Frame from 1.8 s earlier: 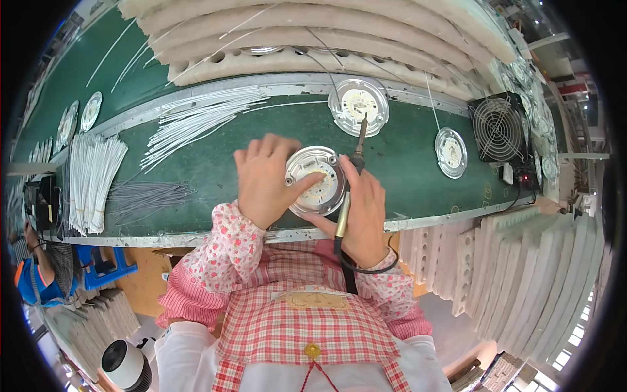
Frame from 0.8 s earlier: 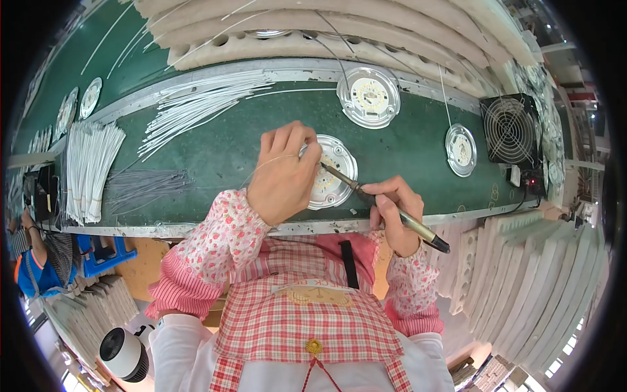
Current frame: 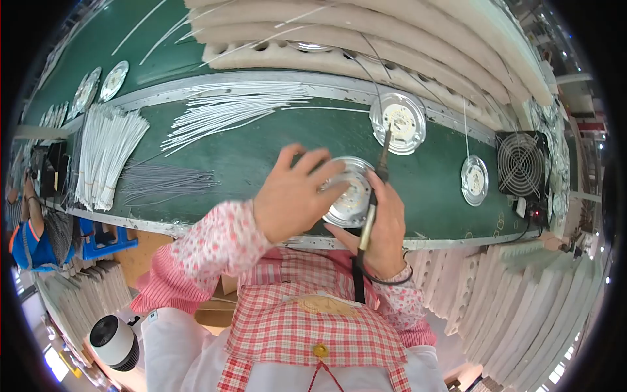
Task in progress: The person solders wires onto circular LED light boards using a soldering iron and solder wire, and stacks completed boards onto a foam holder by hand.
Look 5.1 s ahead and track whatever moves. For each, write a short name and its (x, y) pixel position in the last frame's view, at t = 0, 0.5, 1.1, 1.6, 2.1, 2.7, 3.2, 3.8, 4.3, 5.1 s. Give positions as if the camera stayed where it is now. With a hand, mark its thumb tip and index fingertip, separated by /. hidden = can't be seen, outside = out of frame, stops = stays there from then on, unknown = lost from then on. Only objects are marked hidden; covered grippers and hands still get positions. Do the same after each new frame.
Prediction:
soldering iron: (375, 196) (408, 238) (414, 217) (407, 193) (394, 191) (403, 247) (397, 250) (392, 252) (387, 201) (449, 226)
round LED light board: (345, 192) (376, 215) (380, 184) (367, 200) (359, 195) (358, 199) (355, 198) (355, 197) (357, 195) (431, 145)
round LED light board: (474, 180) (474, 180) (474, 180) (474, 180) (474, 180) (474, 180) (474, 180) (474, 180) (474, 180) (436, 207)
thin solder wire: (271, 138) (266, 77) (315, 165) (303, 168) (298, 168) (308, 174) (315, 177) (286, 201) (296, 187) (167, 173)
white lead wire: hidden hidden (271, 193) (256, 194) (253, 206) (254, 193) (256, 191) (251, 191) (290, 179) (358, 161)
gray lead wire: hidden (306, 255) (319, 120) (371, 140) (372, 143) (363, 108) stops
left hand: (326, 198)/(345, 182) (291, 79)/(292, 72) (373, 192)/(377, 185) (349, 200)/(355, 192) (368, 197)/(355, 183) (347, 193)/(349, 181) (344, 197)/(353, 184) (325, 204)/(354, 189) (329, 200)/(359, 185) (202, 174)/(205, 169)
right hand: (332, 226)/(369, 175) (388, 246)/(400, 224) (393, 207)/(405, 189) (354, 240)/(402, 161) (342, 218)/(397, 166) (397, 241)/(390, 235) (389, 244)/(386, 241) (391, 245)/(383, 238) (338, 227)/(388, 181) (412, 231)/(462, 207)

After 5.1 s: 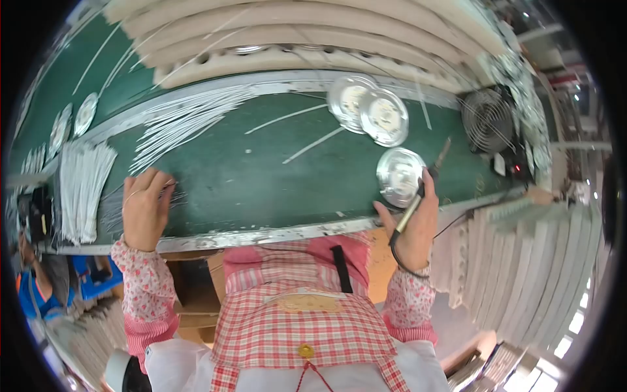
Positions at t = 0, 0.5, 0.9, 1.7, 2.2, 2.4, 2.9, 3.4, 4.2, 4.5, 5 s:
soldering iron: (418, 194) (415, 171) (376, 171) (335, 171) (337, 170) (339, 174) (329, 178) (344, 188) (362, 206) (368, 191) (362, 205)
round LED light board: (401, 177) (389, 177) (348, 186) (313, 180) (303, 183) (305, 186) (294, 182) (296, 180) stops
thin solder wire: (135, 193) (131, 178) (179, 152) (208, 191) (213, 187) (213, 188) (217, 202) (220, 214) (224, 193) (227, 190) (238, 180)
gray lead wire: hidden hidden (232, 153) (208, 174) (209, 176) (207, 176) hidden hidden hidden hidden hidden
left hand: (167, 189)/(168, 183) (169, 172)/(168, 167) (234, 156)/(234, 149) (289, 187)/(296, 174) (284, 190)/(291, 177) (288, 193)/(294, 183) (295, 173)/(279, 141) (268, 220)/(259, 220) (281, 208)/(274, 210) (280, 207)/(272, 212) (292, 193)/(289, 194)
right hand: (381, 206)/(427, 171) (371, 204)/(416, 148) (328, 230)/(373, 140) (313, 224)/(328, 132) (270, 223)/(332, 144) (270, 228)/(332, 149) (284, 213)/(319, 159) (326, 203)/(328, 193) (352, 195)/(346, 192) (358, 178)/(349, 177) (355, 193)/(347, 191)

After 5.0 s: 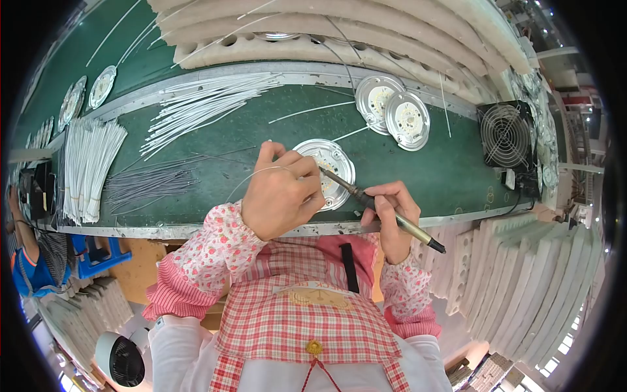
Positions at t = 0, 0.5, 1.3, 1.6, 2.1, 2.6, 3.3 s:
soldering iron: (383, 208) (388, 210) (391, 213) (386, 193) (378, 195) (363, 164) (368, 185)
round LED light board: (321, 174) (320, 175) (354, 180) (349, 167) (349, 176) (331, 175) (327, 187)
thin solder wire: (259, 171) (244, 189) (258, 176) (265, 170) (258, 176) (257, 166) (255, 183)
white lead wire: hidden hidden hidden (234, 185) (237, 200) (224, 209) (221, 205)
gray lead wire: hidden hidden (360, 140) (264, 144) (274, 147) (297, 122) (300, 128)
left hand: (314, 188)/(310, 190) (285, 189)/(313, 169) (242, 106)/(246, 95) (326, 178)/(331, 170) (330, 184)/(338, 176) (316, 178)/(312, 172) (316, 195)/(306, 190)
right hand: (378, 194)/(369, 192) (369, 199)/(371, 184) (364, 208)/(376, 187) (359, 187)/(373, 163) (353, 200)/(366, 172) (313, 214)/(356, 133) (335, 198)/(367, 160)

